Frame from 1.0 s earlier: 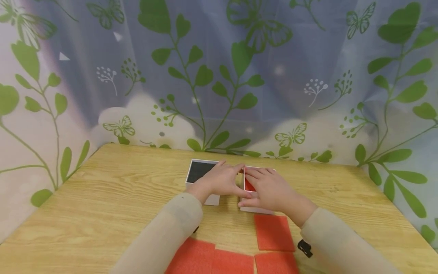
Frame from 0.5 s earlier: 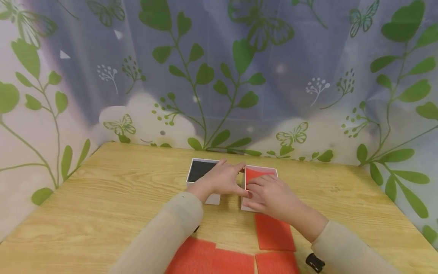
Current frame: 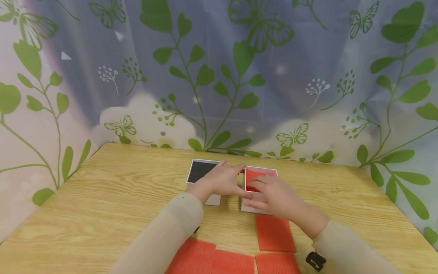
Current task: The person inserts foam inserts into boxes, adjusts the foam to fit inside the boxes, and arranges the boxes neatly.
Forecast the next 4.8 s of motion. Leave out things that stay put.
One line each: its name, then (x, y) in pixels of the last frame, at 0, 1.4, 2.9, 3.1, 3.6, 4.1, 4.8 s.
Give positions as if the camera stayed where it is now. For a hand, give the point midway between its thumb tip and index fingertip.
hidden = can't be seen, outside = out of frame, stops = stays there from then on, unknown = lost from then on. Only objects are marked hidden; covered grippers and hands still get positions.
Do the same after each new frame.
right hand: (246, 192) (273, 196) (281, 203) (279, 212) (272, 222) (271, 224) (269, 226)

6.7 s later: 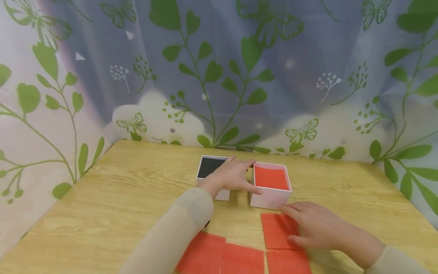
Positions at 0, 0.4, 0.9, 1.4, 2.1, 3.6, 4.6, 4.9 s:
red foam square: (280, 231) (280, 231) (278, 218) (280, 211) (286, 191) (271, 181) (269, 178) (270, 176)
right hand: (279, 217) (277, 229) (281, 222) (287, 209) (296, 193) (267, 187) (260, 181) (261, 181)

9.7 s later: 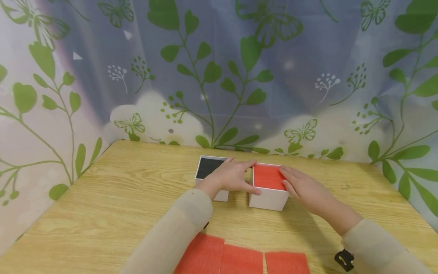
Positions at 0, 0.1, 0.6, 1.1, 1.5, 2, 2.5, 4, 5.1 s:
right hand: (277, 174) (277, 174) (277, 174) (277, 177) (275, 179) (277, 184) (274, 188) (258, 189) (276, 191)

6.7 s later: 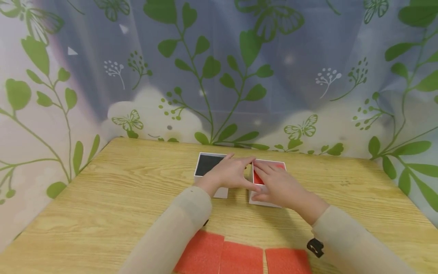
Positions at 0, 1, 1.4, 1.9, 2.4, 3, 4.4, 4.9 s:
red foam square: (287, 262) (287, 262) (287, 262) (287, 262) (287, 262) (287, 262) (287, 272) (288, 260)
right hand: (251, 180) (261, 189) (268, 187) (269, 188) (272, 195) (275, 212) (279, 264) (278, 252)

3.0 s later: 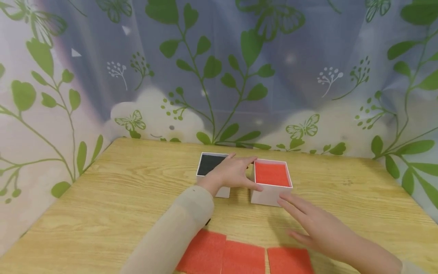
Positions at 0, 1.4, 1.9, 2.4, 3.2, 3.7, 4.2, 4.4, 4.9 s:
red foam square: (289, 261) (289, 271) (290, 259) (293, 237) (291, 213) (288, 194) (283, 188) (281, 187) (275, 184)
right hand: (277, 211) (281, 264) (280, 251) (283, 233) (281, 210) (280, 194) (276, 188) (273, 186) (267, 185)

